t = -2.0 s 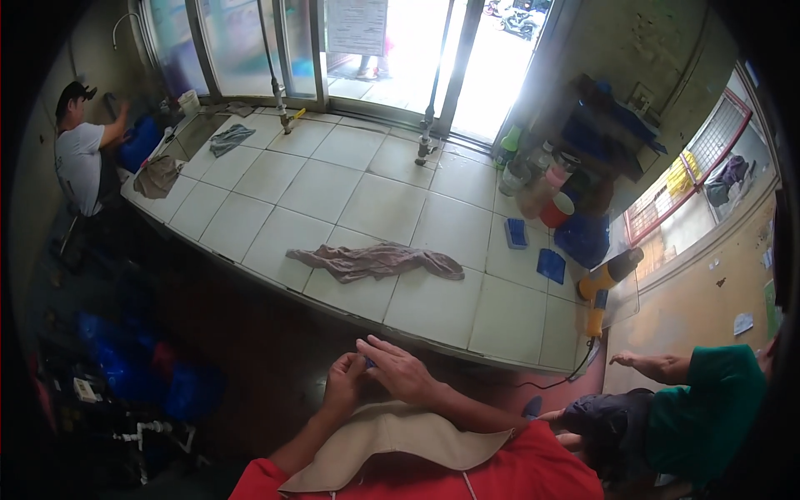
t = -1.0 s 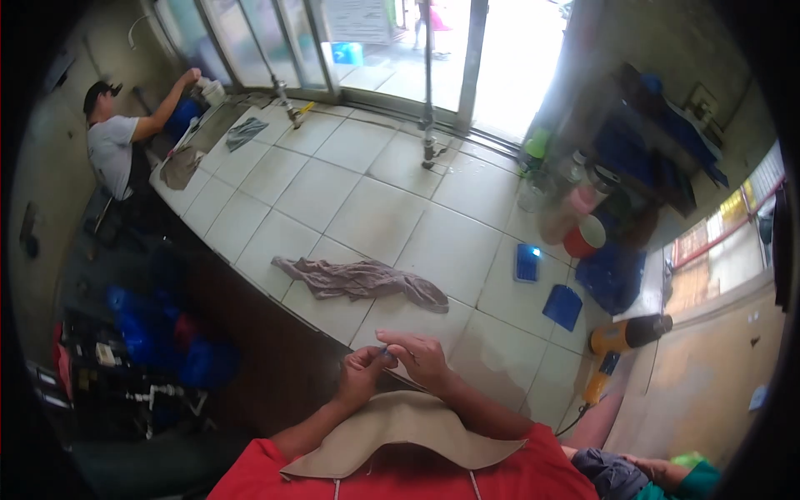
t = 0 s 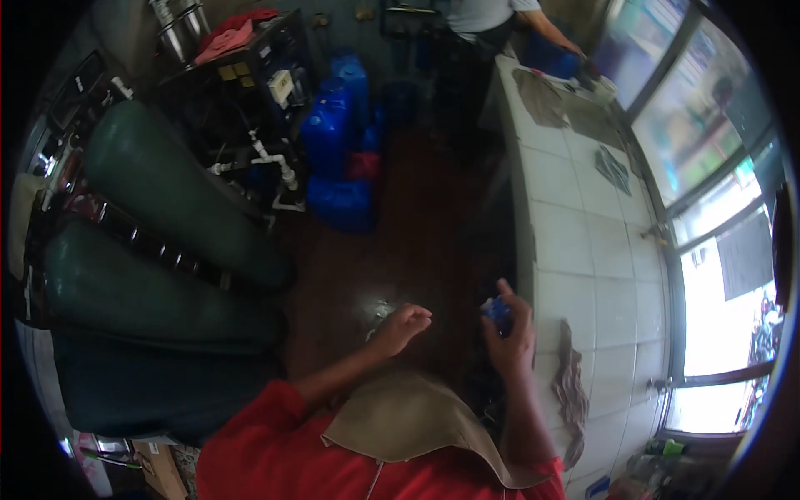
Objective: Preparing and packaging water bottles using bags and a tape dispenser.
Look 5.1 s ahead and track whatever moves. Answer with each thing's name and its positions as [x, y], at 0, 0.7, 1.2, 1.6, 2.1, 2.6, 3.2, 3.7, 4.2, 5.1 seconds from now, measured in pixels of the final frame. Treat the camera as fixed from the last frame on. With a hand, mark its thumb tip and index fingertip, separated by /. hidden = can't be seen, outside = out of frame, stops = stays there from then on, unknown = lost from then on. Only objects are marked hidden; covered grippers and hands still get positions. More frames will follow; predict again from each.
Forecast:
crumpled blue plastic wrapper: [498, 311] outside hidden hidden hidden hidden hidden hidden hidden hidden
long mauve-brown rag: [570, 390] [570, 390] [570, 390] [570, 390] [570, 390] [570, 390] [573, 403] [567, 411] [565, 412] [570, 416]
left hand: [422, 324]/[426, 317] [293, 334]/[305, 328] [323, 296]/[324, 301] [328, 279]/[333, 279] [276, 237]/[270, 242] [387, 274]/[387, 272] [551, 400]/[573, 397] [536, 443]/[563, 439] [582, 365]/[597, 348] [578, 343]/[593, 317]
right hand: [485, 321]/[501, 293] outside [411, 35]/[421, 23] [428, 87]/[434, 76] [405, 247]/[409, 238] [412, 349]/[421, 339] [485, 472]/[497, 469] [526, 478]/[537, 476] [567, 439]/[572, 435] [571, 440]/[575, 435]

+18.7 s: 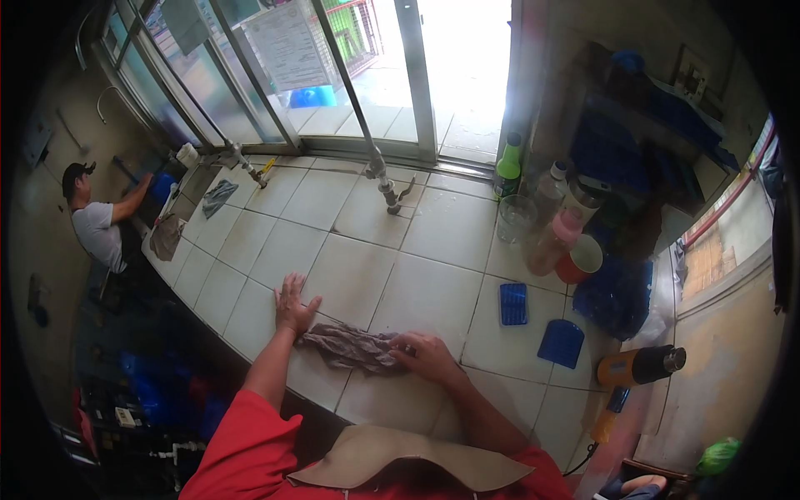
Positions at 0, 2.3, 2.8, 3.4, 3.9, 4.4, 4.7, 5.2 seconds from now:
right hand: [396, 354]/[394, 347] [392, 355]/[391, 346] [393, 354]/[390, 346] [393, 355]/[391, 346] [396, 355]/[395, 347] [401, 350]/[401, 343] [402, 348]/[402, 342] [368, 356]/[369, 351]

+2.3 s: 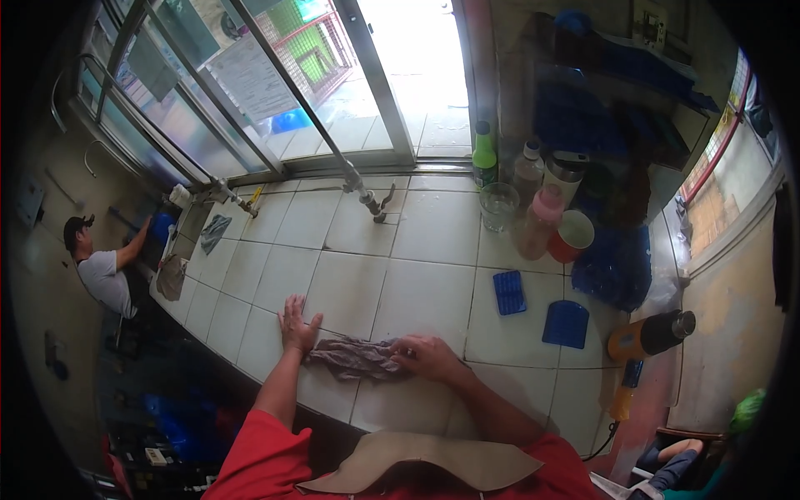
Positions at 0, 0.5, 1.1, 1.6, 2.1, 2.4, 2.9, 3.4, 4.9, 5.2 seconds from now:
long mauve-brown rag: [360, 359] [360, 359] [362, 359] [366, 359] [367, 357] [371, 356] [364, 359] [401, 353] [362, 371] [366, 370]
right hand: [397, 360]/[396, 352] [398, 360]/[395, 352] [398, 360]/[395, 351] [401, 360]/[399, 352] [406, 355]/[404, 347] [406, 352]/[406, 346] [374, 364]/[374, 360] [313, 399]/[311, 394] [318, 380]/[314, 358] [318, 381]/[311, 361]

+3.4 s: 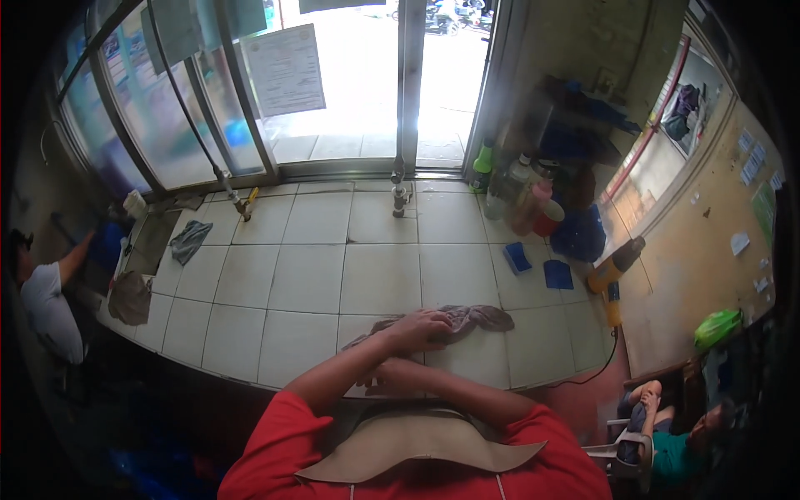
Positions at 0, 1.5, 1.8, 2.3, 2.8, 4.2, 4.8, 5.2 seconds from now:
long mauve-brown rag: [448, 321] [412, 349] [413, 349] [410, 345] [404, 340] stops
left hand: [443, 343]/[452, 326] [456, 362]/[458, 356] [457, 359]/[459, 352] [452, 358]/[455, 350] [450, 353]/[455, 347] [449, 354]/[448, 347] [447, 354]/[441, 351] [447, 356]/[441, 352]
right hand: [373, 390]/[366, 387] [350, 380]/[338, 360] [349, 382]/[336, 363] [350, 381]/[336, 365] stops

